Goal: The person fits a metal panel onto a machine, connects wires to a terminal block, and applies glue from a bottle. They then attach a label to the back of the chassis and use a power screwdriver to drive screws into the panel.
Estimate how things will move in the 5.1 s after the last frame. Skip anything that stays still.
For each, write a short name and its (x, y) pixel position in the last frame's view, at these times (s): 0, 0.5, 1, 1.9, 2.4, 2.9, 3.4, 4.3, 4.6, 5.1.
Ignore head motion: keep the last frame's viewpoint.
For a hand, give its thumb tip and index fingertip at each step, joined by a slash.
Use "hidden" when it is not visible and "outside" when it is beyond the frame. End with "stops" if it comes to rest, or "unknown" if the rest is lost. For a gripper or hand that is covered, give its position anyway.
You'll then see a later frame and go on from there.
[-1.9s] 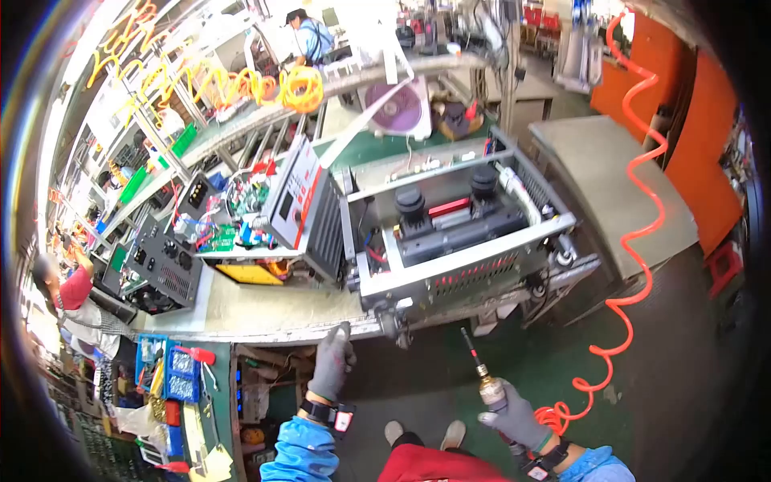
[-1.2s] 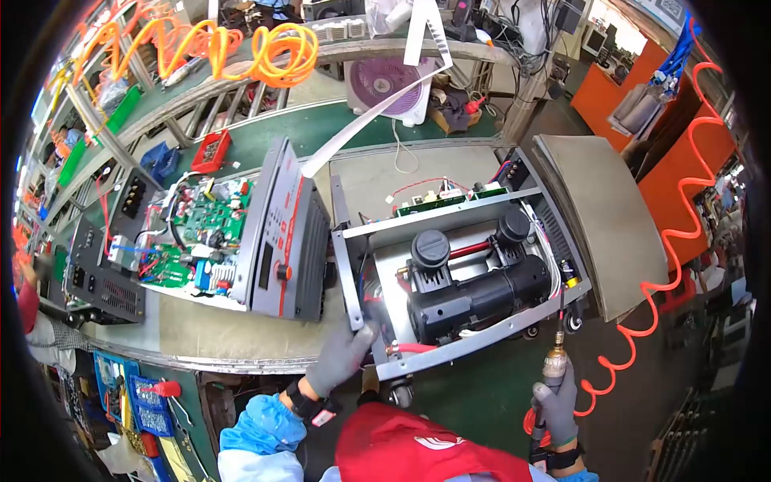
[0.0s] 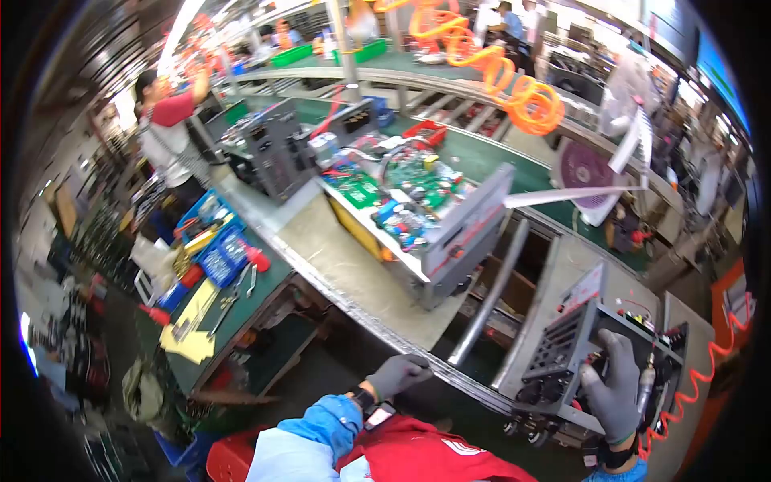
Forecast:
open machine chassis with circuit boards and yellow side plate: (404, 205) (404, 205) (401, 205) (400, 214) (424, 227) (418, 236) (419, 233) (408, 226) (404, 231) (402, 219)
left hand: (422, 373)/(429, 362) (229, 334)/(232, 335) (177, 249)/(185, 249) (288, 187)/(289, 177) (298, 211)/(301, 197) (296, 207)/(299, 193) (298, 209)/(298, 197) (300, 207)/(302, 203) (294, 216)/(294, 204) (282, 163)/(288, 160)
right hand: (587, 378)/(602, 340) (417, 312)/(430, 290) (444, 229)/(459, 220) (492, 236)/(509, 226) (511, 281)/(525, 276) (504, 294)/(519, 297) (444, 309)/(469, 303) (412, 289)/(403, 287) (347, 254)/(346, 247) (322, 128)/(300, 116)

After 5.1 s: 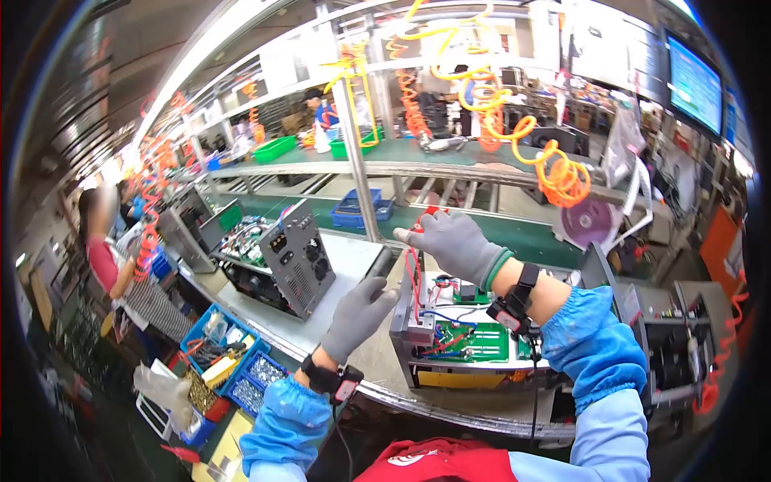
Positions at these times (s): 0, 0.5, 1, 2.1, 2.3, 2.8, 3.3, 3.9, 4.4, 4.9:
red wire: (412, 277) (417, 269) (391, 257) (411, 267) (412, 265) (410, 265) (411, 265) (420, 274) (424, 273) (419, 282)
blue wire: (448, 318) (448, 318) (448, 318) (445, 316) (444, 315) (432, 273) (425, 273) (419, 279) stops
left hand: (393, 294)/(386, 286) (420, 267)/(403, 269) (405, 273)/(402, 281) (420, 294)/(409, 289) (421, 294)/(408, 290) (423, 294)/(408, 294) (424, 294)/(409, 294) (428, 301)/(420, 291) (426, 299)/(419, 290) (424, 296)/(409, 276)
right hand: (434, 247)/(404, 235) (440, 249)/(435, 245) (426, 254)/(422, 252) (453, 306)/(461, 297) (470, 329)/(474, 322) (439, 254)/(433, 251) (427, 258)/(423, 258) (427, 255)/(427, 248) (442, 251)/(436, 244) (432, 266)/(425, 261)

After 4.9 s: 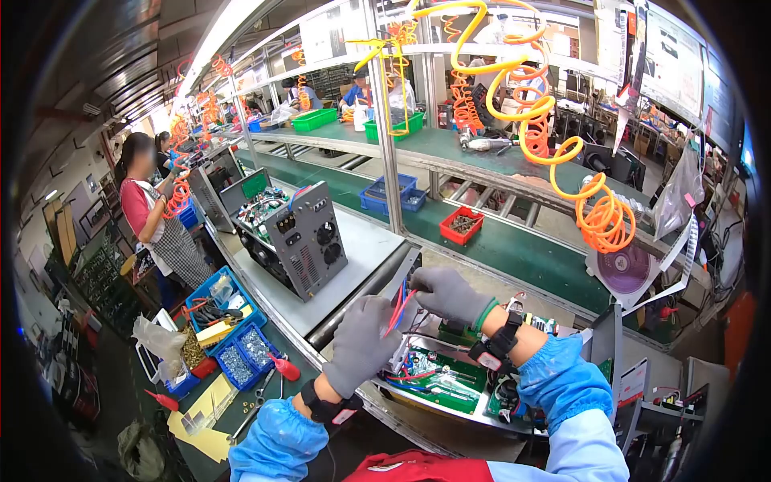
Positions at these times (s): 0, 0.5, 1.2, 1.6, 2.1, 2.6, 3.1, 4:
small silver screws and washers: hidden hidden hidden hidden hidden (294, 304) (350, 299) hidden
left hand: (395, 329)/(384, 303) (393, 330)/(383, 303) (253, 366)/(253, 366) (255, 345)/(256, 345) (240, 343)/(241, 341) (287, 300)/(292, 295) (347, 300)/(351, 295) (349, 306)/(352, 305)
right hand: (418, 294)/(414, 286) (407, 288)/(411, 279) (408, 284)/(416, 282) (404, 284)/(423, 285) (416, 293)/(424, 290) (361, 300)/(360, 297) (358, 310)/(360, 300) (417, 274)/(414, 279)

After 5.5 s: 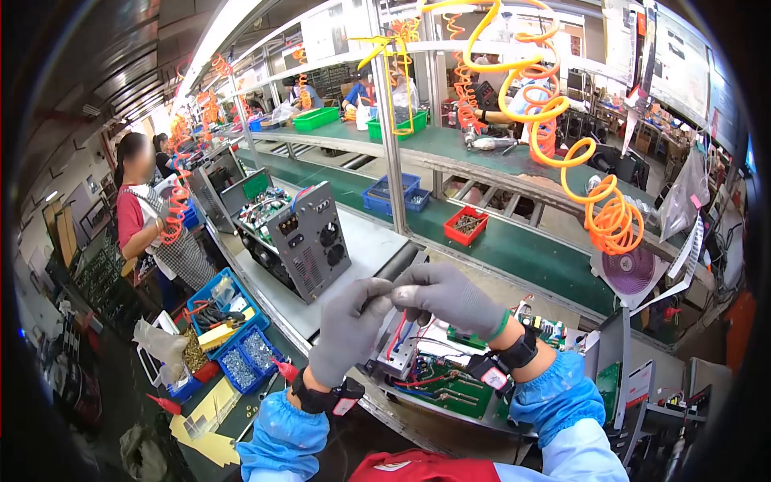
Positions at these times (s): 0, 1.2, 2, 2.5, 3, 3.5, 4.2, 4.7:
small silver screws and washers: (392, 293) (369, 321) (335, 348) hidden hidden hidden hidden hidden
small silver nut: hidden hidden hidden hidden hidden (217, 336) (355, 340) (380, 336)
left hand: (386, 299)/(386, 289) (367, 312)/(368, 305) (324, 352)/(343, 330) (233, 343)/(235, 341) (236, 365)/(237, 364) (219, 339)/(222, 335) (348, 348)/(347, 336) (372, 347)/(377, 326)
right hand: (397, 293)/(395, 299) (416, 285)/(416, 293) (342, 359)/(338, 346) (321, 350)/(322, 350) (323, 354)/(325, 355) (309, 360)/(315, 361) (360, 342)/(359, 351) (387, 333)/(383, 338)

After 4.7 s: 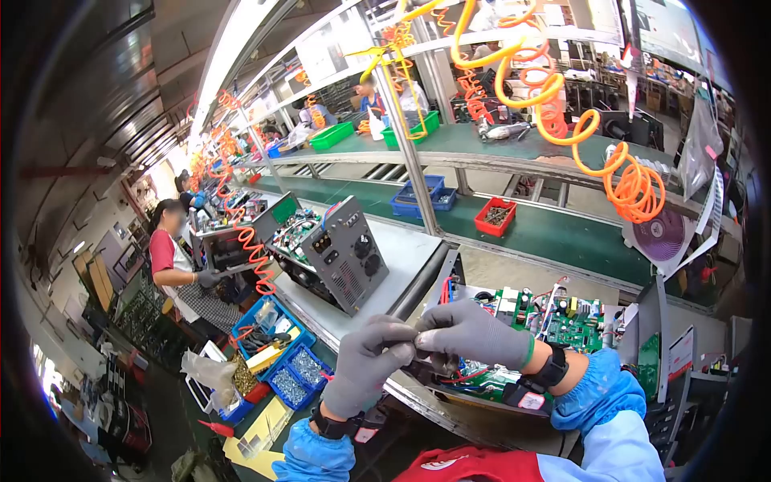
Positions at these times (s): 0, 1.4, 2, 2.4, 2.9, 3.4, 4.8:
left hand: (411, 348)/(413, 327) (458, 289)/(454, 287) (459, 284)/(446, 259) (460, 285)/(443, 265) (459, 284)/(443, 266) (455, 283)/(440, 268) (314, 395)/(313, 393)
right hand: (423, 332)/(420, 338) (471, 286)/(471, 292) (464, 302)/(458, 297) (456, 304)/(453, 297) (449, 302)/(448, 298) (452, 290)/(448, 298) (452, 290)/(448, 297)

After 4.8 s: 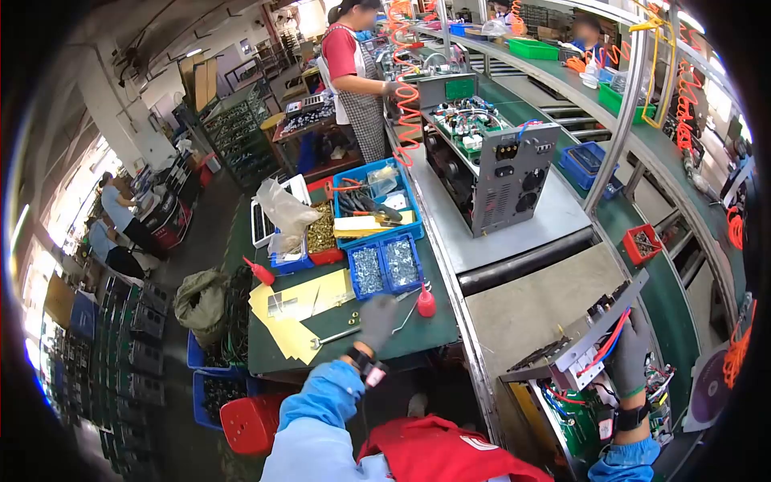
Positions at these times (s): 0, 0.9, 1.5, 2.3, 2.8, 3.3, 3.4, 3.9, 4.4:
small silver nut: hidden hidden hidden (602, 274) (651, 309) (646, 311) (634, 305) hidden hidden
left hand: (397, 305)/(397, 301) (365, 262)/(366, 263) (368, 257)/(371, 257) (600, 269)/(603, 261) (647, 304)/(649, 299) (616, 296)/(617, 284) (592, 285)/(597, 276) (583, 297)/(586, 291) (579, 296)/(577, 284)
right hand: (624, 313)/(614, 315) (622, 313)/(618, 312) (622, 312)/(613, 313) (622, 320)/(612, 318) (663, 319)/(647, 318) (646, 318)/(638, 320) (639, 311)/(633, 311) (626, 305)/(621, 301) (631, 300)/(621, 300)

